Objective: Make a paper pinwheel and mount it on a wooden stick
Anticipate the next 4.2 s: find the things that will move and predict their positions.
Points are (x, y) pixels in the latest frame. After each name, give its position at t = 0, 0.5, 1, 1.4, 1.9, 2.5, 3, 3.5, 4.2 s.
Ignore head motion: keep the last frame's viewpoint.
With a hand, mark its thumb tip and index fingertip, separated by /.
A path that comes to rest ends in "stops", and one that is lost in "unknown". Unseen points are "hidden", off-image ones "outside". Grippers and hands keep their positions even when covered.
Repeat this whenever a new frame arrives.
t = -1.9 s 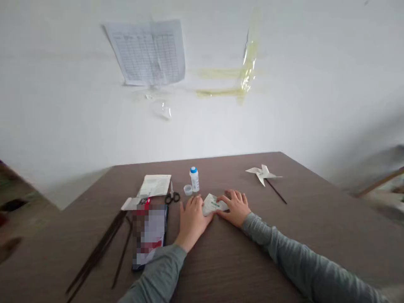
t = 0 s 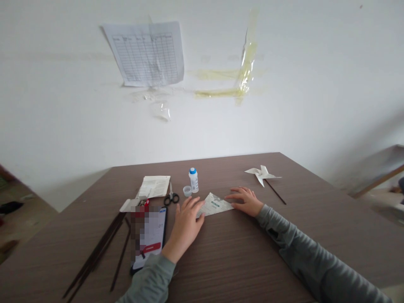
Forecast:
left hand: (199, 213)/(206, 203) (213, 212)/(215, 207) (208, 214)/(212, 201) (199, 215)/(205, 203) (188, 216)/(196, 204) (192, 214)/(197, 203) (194, 214)/(198, 208) (195, 214)/(199, 204) (196, 205)/(199, 210)
right hand: (230, 206)/(222, 199) (218, 212)/(215, 203) (219, 213)/(216, 201) (227, 212)/(221, 201) (238, 210)/(229, 200) (234, 205)/(228, 198) (227, 209)/(221, 203) (230, 208)/(223, 204) (225, 207)/(226, 209)

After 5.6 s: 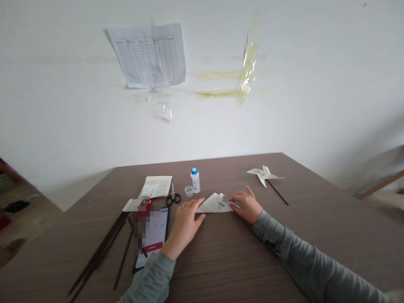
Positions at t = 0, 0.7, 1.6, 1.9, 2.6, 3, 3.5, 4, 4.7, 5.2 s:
square of printed paper: (215, 205) (219, 212) (218, 215) (217, 210) (216, 210) (216, 210) (216, 209) (219, 212) stops
black-handled scissors: (174, 196) (174, 196) (174, 196) (174, 196) (173, 196) (174, 196) (190, 195) (206, 205) (208, 207) (213, 207)
left hand: (199, 214)/(205, 201) (199, 211)/(202, 215) (199, 219)/(203, 209) (196, 214)/(199, 204) (169, 205)/(172, 207) (169, 203)/(175, 204) (187, 203)/(192, 208) (204, 215)/(210, 216) (207, 215)/(211, 218) (204, 219)/(208, 208)
right hand: (229, 205)/(226, 206) (227, 212)/(228, 213) (235, 210)/(226, 203) (233, 205)/(226, 203) (231, 202)/(227, 202) (230, 202)/(228, 202) (230, 203)/(226, 202) (230, 208)/(225, 205) (227, 209)/(218, 202) (224, 209)/(221, 208)

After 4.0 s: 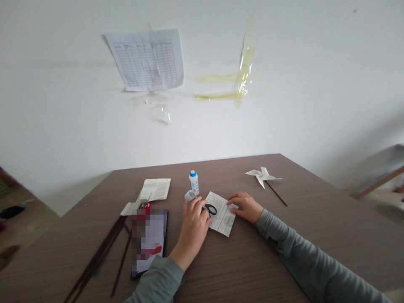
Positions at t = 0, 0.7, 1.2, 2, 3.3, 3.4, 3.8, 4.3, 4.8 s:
square of printed paper: (219, 214) (219, 216) (220, 216) (219, 216) (219, 211) (219, 211) (220, 204) (221, 196) (212, 193)
black-handled scissors: (206, 207) (208, 209) (213, 209) (229, 205) (229, 201) (229, 201) (234, 194) (238, 189) (240, 188)
clear plastic glue cap: (189, 195) (186, 186) stops
left hand: (204, 218)/(210, 219) (207, 217)/(211, 220) (204, 222)/(207, 210) (201, 218)/(205, 213) (199, 216)/(198, 208) (199, 216)/(198, 207) (198, 212)/(198, 202) (217, 212)/(212, 212) (214, 210)/(208, 209)
right hand: (229, 210)/(225, 207) (227, 211)/(218, 204) (223, 211)/(221, 210) (235, 208)/(230, 206) (235, 206)/(230, 201) (235, 207)/(231, 203) (235, 200)/(233, 196) (231, 194)/(236, 192) (231, 193)/(242, 188)

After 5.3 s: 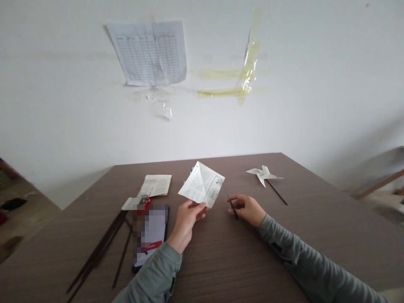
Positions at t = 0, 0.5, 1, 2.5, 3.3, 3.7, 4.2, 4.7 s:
square of printed paper: (202, 185) (198, 184) (196, 180) stops
black-handled scissors: (232, 205) (228, 215) (221, 220) stops
right hand: (226, 212)/(225, 203) (219, 217)/(220, 218) (212, 229)/(215, 225) (213, 229)/(215, 225) (211, 228)/(213, 225) stops

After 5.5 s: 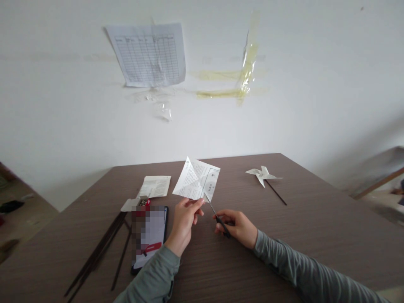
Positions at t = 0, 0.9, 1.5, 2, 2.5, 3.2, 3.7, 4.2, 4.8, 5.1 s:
square of printed paper: (197, 180) (197, 180) (199, 181) (200, 182) (201, 180) (201, 180) (203, 182) stops

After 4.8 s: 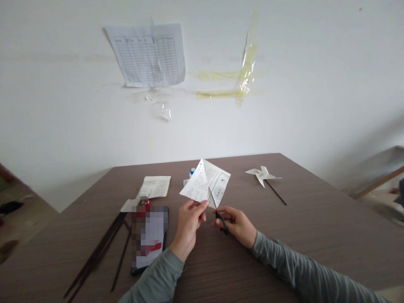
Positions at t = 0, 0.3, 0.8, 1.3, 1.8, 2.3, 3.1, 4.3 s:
square of printed paper: (206, 183) (205, 183) (204, 182) (204, 182) (204, 182) (204, 183) (198, 182) (218, 192)
black-handled scissors: (218, 214) (217, 214) (217, 214) (218, 215) (218, 215) (218, 215) (223, 214) (235, 195)
left hand: (214, 199)/(205, 206) (213, 198)/(204, 207) (212, 199)/(204, 206) (213, 198)/(204, 206) (213, 198)/(204, 206) (212, 200)/(205, 205) (204, 195)/(197, 201) (216, 205)/(209, 205)
right hand: (208, 224)/(212, 218) (207, 226)/(211, 218) (207, 227)/(211, 219) (208, 226)/(212, 217) (207, 226)/(212, 220) (207, 226)/(212, 218) (217, 222)/(216, 212) (227, 201)/(230, 194)

